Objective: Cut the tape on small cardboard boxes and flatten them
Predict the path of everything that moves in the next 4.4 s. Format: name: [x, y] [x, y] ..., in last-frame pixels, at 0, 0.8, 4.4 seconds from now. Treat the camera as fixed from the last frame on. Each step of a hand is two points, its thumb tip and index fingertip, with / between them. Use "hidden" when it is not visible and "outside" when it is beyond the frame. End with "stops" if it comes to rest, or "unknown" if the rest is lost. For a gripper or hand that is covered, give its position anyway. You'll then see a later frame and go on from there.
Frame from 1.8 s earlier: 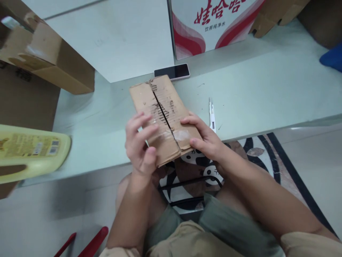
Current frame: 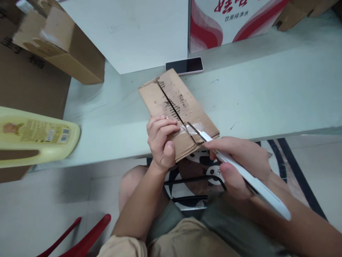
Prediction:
small cardboard box with torn taped seam: [178, 114] [176, 114] [167, 126]
white utility knife: [243, 173] [274, 179] hidden
left hand: [171, 141]/[180, 131] [171, 142]/[180, 131] [113, 115]/[124, 113]
right hand: [218, 166]/[199, 156] [235, 166]/[219, 162] [235, 101]/[222, 107]

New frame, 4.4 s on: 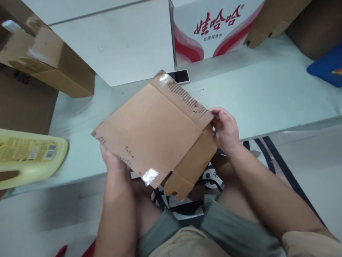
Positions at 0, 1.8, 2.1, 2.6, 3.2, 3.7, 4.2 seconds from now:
small cardboard box with torn taped seam: [158, 136] hidden [274, 15] stops
small brown cardboard box with tabbed flaps: [53, 63] [53, 63] [53, 63] [53, 63] [67, 75] [143, 125] [157, 129]
left hand: [104, 128]/[115, 126] [98, 129]/[112, 133] [93, 132]/[105, 134] [44, 156]/[56, 170] [24, 162]/[51, 178] [12, 172]/[21, 161] [83, 135]/[108, 125]

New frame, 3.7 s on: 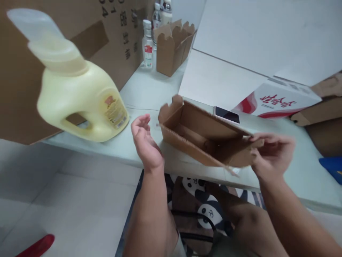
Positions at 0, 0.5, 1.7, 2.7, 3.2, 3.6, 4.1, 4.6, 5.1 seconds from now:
small brown cardboard box with tabbed flaps: [206, 137] [212, 146] [204, 134] [210, 144] [211, 146] [208, 148] [201, 152] [196, 158] [198, 153]
left hand: [140, 127]/[146, 121] [228, 133]/[216, 130] [211, 151]/[203, 146] [265, 180]/[251, 154] [269, 205]/[250, 161] [270, 184]/[242, 148] [221, 161]/[206, 153] [226, 175]/[213, 157] [221, 173]/[213, 152]
right hand: [243, 143]/[255, 144] [259, 158]/[270, 146] [306, 192]/[274, 155] [261, 196]/[265, 156] [273, 194]/[258, 159] [294, 184]/[277, 157] [290, 178]/[268, 152] [286, 195]/[260, 174] [294, 194]/[272, 181]

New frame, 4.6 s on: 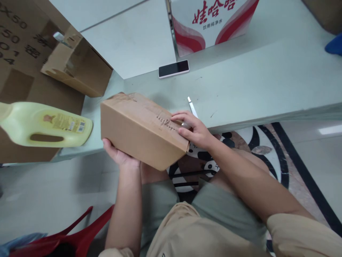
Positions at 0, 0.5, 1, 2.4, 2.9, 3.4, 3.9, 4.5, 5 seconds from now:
small brown cardboard box with tabbed flaps: [144, 131] [143, 125] [160, 106] [158, 108] [156, 108] [155, 107] [157, 107] [158, 109] [151, 114]
white utility knife: [192, 108] [192, 108] hidden [213, 93] [196, 126] [186, 131] [185, 132] [234, 110] [209, 106]
left hand: [104, 138]/[120, 127] [108, 137]/[124, 122] [144, 116]/[148, 115] [159, 133]/[167, 126] [160, 135]/[167, 126] [159, 132]/[167, 126] [160, 131]/[167, 125] [176, 134]/[163, 119] [144, 130]/[136, 117]
right hand: [177, 131]/[170, 121] [181, 127]/[178, 122] [186, 124]/[177, 119] [201, 100]/[202, 91] [182, 121]/[177, 128] [177, 126]/[173, 132] [178, 128]/[175, 132] [224, 103]/[214, 106] [196, 118]/[200, 103]

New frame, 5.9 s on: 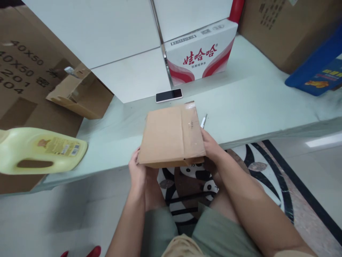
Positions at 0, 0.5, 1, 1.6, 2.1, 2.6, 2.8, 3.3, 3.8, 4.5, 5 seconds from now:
small brown cardboard box with tabbed flaps: [171, 136] [167, 137] [167, 133] [163, 132] [165, 146] [151, 145] [165, 120] [160, 109] [179, 83] [205, 49] [205, 49]
small brown cardboard box with tabbed flaps: [83, 93] [83, 93] [83, 93] [83, 93] [83, 93] [83, 93] [83, 93] [83, 93] [83, 93] [83, 93] [87, 100]
left hand: [146, 150]/[143, 147] [131, 156]/[139, 144] [147, 155]/[141, 163] [143, 163]/[145, 166] [144, 161]/[135, 153] [105, 144]/[112, 140] [112, 123]/[120, 116] [137, 116]/[141, 114] [126, 118]/[132, 119] [106, 126]/[112, 128] [92, 136]/[93, 137]

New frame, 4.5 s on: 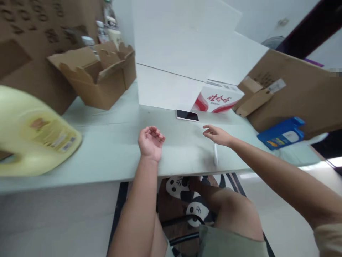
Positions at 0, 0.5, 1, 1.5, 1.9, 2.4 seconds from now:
small brown cardboard box with tabbed flaps: [94, 80] [99, 83] [126, 107] [185, 151] [182, 151] [171, 149]
left hand: [149, 127]/[153, 130] [117, 131]/[122, 133] [76, 147]/[83, 146] [160, 134]/[166, 126] [177, 127]/[169, 121] [161, 125]/[161, 122]
right hand: [204, 135]/[202, 130] [114, 99]/[100, 77] [133, 109]/[140, 100] [206, 145]/[204, 143] [221, 153]/[210, 147] [218, 146]/[206, 150]

